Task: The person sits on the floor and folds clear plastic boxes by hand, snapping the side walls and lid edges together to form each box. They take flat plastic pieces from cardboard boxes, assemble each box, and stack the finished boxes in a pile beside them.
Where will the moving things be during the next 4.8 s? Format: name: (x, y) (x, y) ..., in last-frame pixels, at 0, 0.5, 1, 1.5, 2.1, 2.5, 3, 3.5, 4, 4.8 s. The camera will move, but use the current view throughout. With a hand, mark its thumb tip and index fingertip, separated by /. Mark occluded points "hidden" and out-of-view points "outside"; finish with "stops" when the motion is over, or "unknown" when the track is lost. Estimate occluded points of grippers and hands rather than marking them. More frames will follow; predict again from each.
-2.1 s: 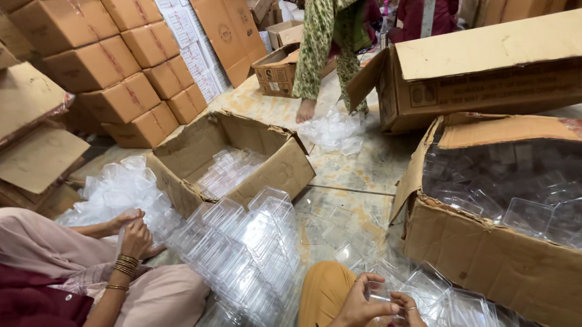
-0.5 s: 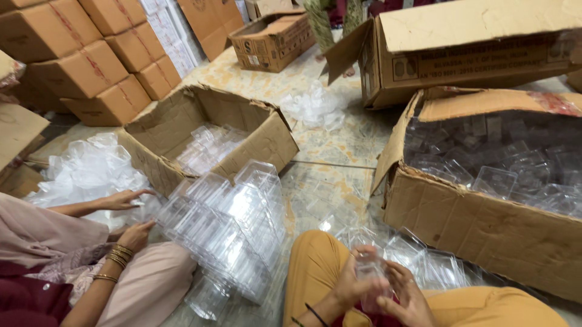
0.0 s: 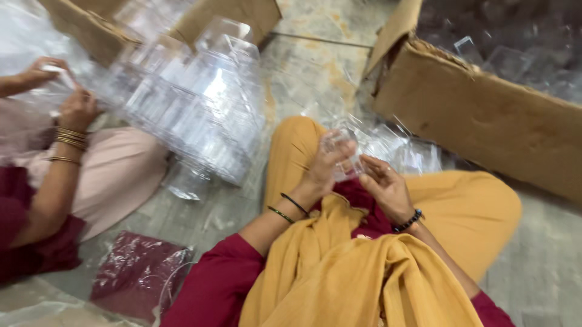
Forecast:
clear plastic box: (342, 154) (352, 177) (353, 173) (339, 165) (159, 194) (158, 174) (158, 161) (158, 161) (158, 161) hidden
left hand: (349, 151)/(341, 134) (342, 157)/(358, 155) (356, 191)/(351, 142) (344, 152)/(336, 139) (180, 192)/(188, 189) (156, 183)/(167, 183) (201, 212)/(205, 223) (299, 156)/(296, 160) (334, 148)/(328, 152) (318, 58)/(301, 56)
right hand: (364, 179)/(365, 159) (356, 197)/(360, 160) (359, 196)/(367, 168) (362, 178)/(361, 161) (411, 240)/(362, 216) (442, 282)/(421, 272) unknown

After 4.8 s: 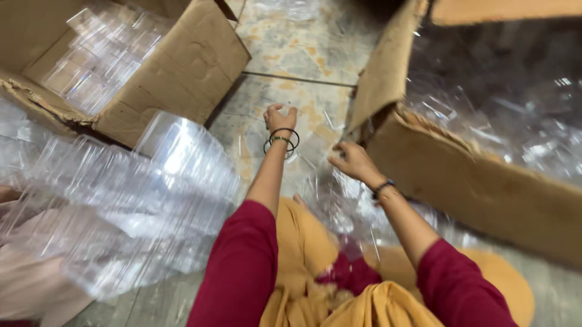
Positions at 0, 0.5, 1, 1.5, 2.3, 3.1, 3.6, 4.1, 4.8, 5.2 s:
flat clear plastic lid: hidden (286, 126) (293, 126) (283, 119) (416, 232) hidden hidden hidden hidden hidden
flat clear plastic lid: hidden (268, 109) (268, 109) (261, 110) (296, 119) hidden hidden hidden hidden hidden
left hand: (297, 102)/(278, 99) (240, 94)/(220, 102) (270, 105)/(233, 105) (274, 118)/(239, 110) (305, 132)/(277, 104) (270, 131)/(233, 126) (263, 134)/(249, 135) (299, 137)/(302, 133) (279, 107)/(241, 97) (268, 117)/(257, 114)
right hand: (328, 155)/(334, 143) (321, 125)/(344, 106) (292, 142)/(290, 112) (280, 131)/(275, 96) (413, 258)/(431, 217) (461, 258)/(467, 257) (455, 255)/(461, 258) (498, 185)/(510, 180) (432, 113)/(428, 93) (428, 117)/(424, 98)

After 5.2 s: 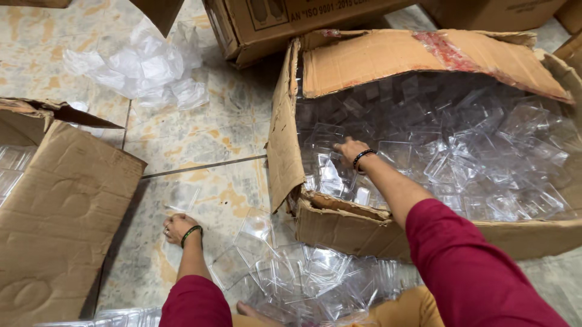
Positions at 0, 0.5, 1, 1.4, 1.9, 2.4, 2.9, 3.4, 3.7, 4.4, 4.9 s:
clear plastic box: hidden hidden hidden hidden hidden (320, 301) outside outside outside outside outside
flat clear plastic lid: (184, 196) (183, 199) (196, 198) (220, 227) outside (426, 299) (397, 308) hidden hidden hidden hidden
bunch of clear plastic box pieces: (329, 150) (357, 135) (363, 123) (362, 285) (341, 298) (341, 298) (341, 298) hidden hidden hidden hidden
left hand: (189, 211)/(177, 211) (197, 191)/(153, 185) (215, 186)/(190, 195) (220, 228)/(207, 229) (304, 320)/(304, 316) (311, 252)/(293, 236) (306, 275)/(293, 266) outside outside outside outside/(299, 318)
right hand: (342, 162)/(332, 146) (362, 141)/(364, 122) (366, 122)/(374, 108) (378, 300)/(374, 281) outside/(340, 306) (436, 302)/(443, 280) outside/(384, 288) outside outside outside outside

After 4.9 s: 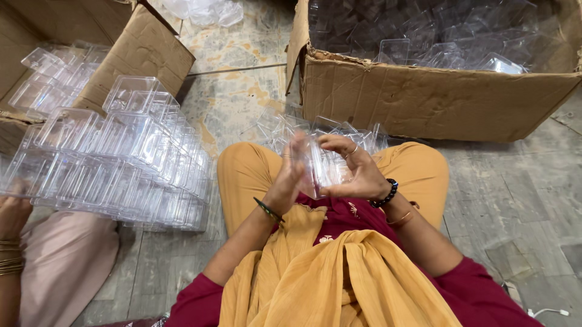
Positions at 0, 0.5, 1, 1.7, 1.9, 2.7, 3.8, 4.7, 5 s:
clear plastic box: (320, 167) (309, 160) (303, 169) (155, 250) (175, 248) stops
clear plastic box: hidden hidden hidden hidden hidden (327, 197) (316, 175) (310, 176) (306, 182)
left hand: (302, 164)/(298, 132) (314, 155)/(305, 127) (310, 181)/(298, 165) (173, 238)/(178, 238) (189, 243)/(175, 259) (320, 183)/(321, 160) (298, 167)/(305, 146) (304, 174)/(302, 147) (294, 155)/(314, 159)
right hand: (324, 195)/(321, 149) (323, 164)/(317, 135) (331, 176)/(333, 157) (347, 177)/(347, 167) (372, 157)/(380, 145) (342, 188)/(342, 184) (322, 180)/(332, 166) (314, 202)/(315, 159) (318, 204)/(311, 166)

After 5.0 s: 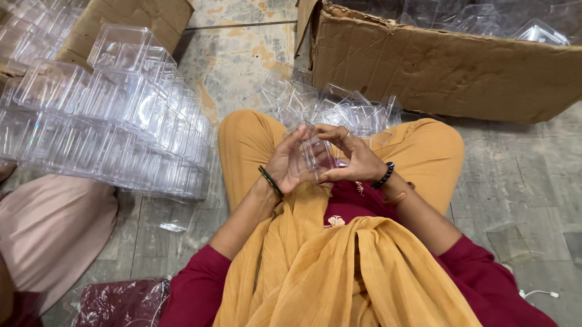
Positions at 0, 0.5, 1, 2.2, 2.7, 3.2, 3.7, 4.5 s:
clear plastic box: (313, 154) (300, 178) (170, 222) (179, 215) (174, 217) (141, 211) (147, 208) (147, 208)
left hand: (301, 125)/(322, 129) (289, 178)/(291, 169) (164, 220)/(169, 220) (196, 244)/(139, 233) (200, 227)/(148, 221) (175, 221)/(121, 226) (196, 240)/(170, 241) (361, 124)/(358, 96)
right hand: (324, 178)/(319, 137) (321, 191)/(316, 149) (332, 164)/(335, 140) (343, 162)/(347, 140) (340, 155)/(339, 132) (350, 150)/(352, 128) (386, 136)/(396, 119) (350, 170)/(351, 159)

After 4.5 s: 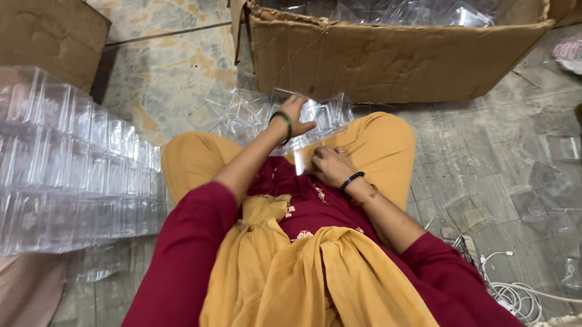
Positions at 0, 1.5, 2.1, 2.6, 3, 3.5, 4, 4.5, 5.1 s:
clear plastic box: (305, 111) (280, 150) (276, 151) (284, 159) (267, 157) (268, 143) (271, 158) (213, 205) (153, 247)
left hand: (316, 123)/(308, 96) (279, 171)/(256, 113) (290, 181)/(263, 119) (260, 148)/(278, 128) (278, 169)/(251, 119) (241, 139)/(248, 117) (271, 181)/(267, 166) (207, 231)/(215, 216) (157, 246)/(168, 249)
right hand: (313, 172)/(313, 161) (293, 177)/(303, 132) (295, 183)/(298, 137) (295, 191)/(285, 144) (292, 178)/(284, 141) (297, 139)/(284, 133) (296, 164)/(296, 144) (302, 169)/(299, 155) (310, 155)/(312, 144)

